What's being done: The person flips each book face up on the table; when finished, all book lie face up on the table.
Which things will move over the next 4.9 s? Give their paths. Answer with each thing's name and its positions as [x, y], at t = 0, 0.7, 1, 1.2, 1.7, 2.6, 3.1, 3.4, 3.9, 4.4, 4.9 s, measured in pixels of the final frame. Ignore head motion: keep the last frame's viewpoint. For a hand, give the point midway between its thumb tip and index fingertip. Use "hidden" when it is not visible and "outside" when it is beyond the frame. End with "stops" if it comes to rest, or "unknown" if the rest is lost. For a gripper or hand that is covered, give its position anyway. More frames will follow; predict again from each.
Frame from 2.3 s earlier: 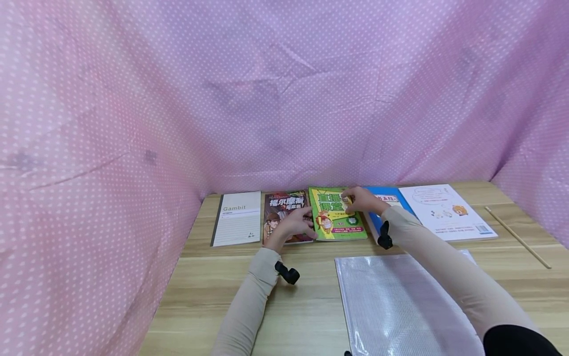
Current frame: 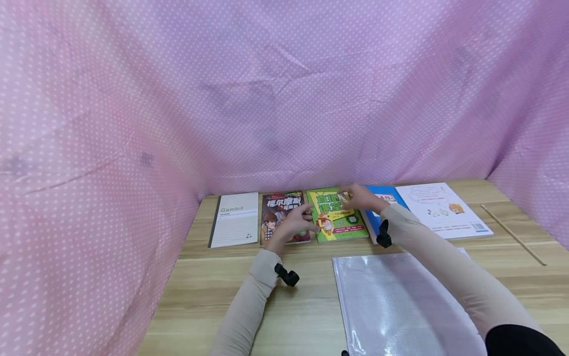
left hand: [316, 217] [337, 216] [357, 222] [371, 227] [374, 234] stops
right hand: [339, 201] [357, 187] [371, 186] [383, 187] [389, 194] [389, 195] [388, 197] [387, 196] [388, 196] [388, 193] [389, 190]

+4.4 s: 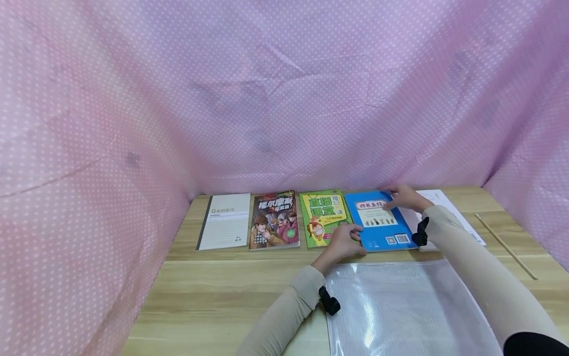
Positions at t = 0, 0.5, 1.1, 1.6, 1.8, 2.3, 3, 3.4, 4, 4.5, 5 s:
left hand: [367, 244] [367, 245] [367, 245] [366, 244] [367, 244] [367, 244] [368, 245] [369, 245] [370, 243] [370, 239] [374, 231]
right hand: [382, 199] [383, 195] [388, 191] [391, 191] [392, 190] [394, 191] [398, 195] [399, 194] [396, 190] [391, 188] [387, 188]

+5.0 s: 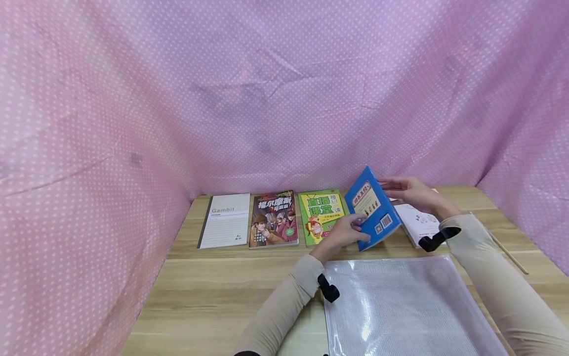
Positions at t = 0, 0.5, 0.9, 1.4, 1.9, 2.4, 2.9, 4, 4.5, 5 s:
blue book: [372, 209] [366, 208] [362, 208] [358, 208] [355, 209] [348, 210] [342, 214] stops
left hand: [370, 229] [370, 212] [367, 200] [365, 198] [358, 199] [345, 202] [331, 207] [322, 223] [321, 226] [324, 228]
right hand: [382, 187] [374, 187] [368, 187] [361, 188] [357, 193] [347, 197] [341, 202] [341, 205] [343, 204] [347, 205]

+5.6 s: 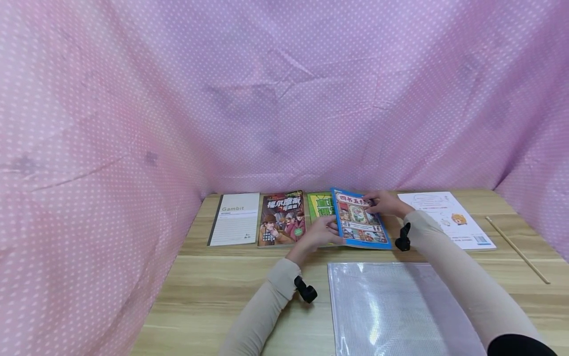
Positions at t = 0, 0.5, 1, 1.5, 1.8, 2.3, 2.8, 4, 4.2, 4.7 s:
blue book: [360, 220] [368, 220] [377, 220] [381, 220] [382, 220] [384, 219] [386, 219] [380, 220] stops
left hand: [341, 230] [350, 232] [358, 231] [364, 231] stops
right hand: [364, 206] [371, 206] [381, 207] stops

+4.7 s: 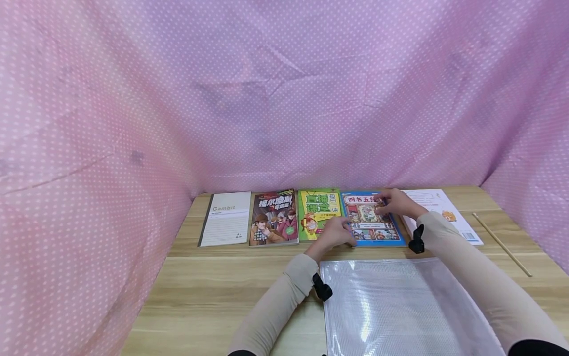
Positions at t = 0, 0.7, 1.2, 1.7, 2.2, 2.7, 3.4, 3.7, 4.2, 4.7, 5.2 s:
left hand: [356, 233] [393, 230] [406, 232] [410, 236] [414, 237] [416, 236] [417, 236] [418, 239] [416, 236] stops
right hand: [374, 206] [396, 197] [423, 197] [436, 197] [443, 201] stops

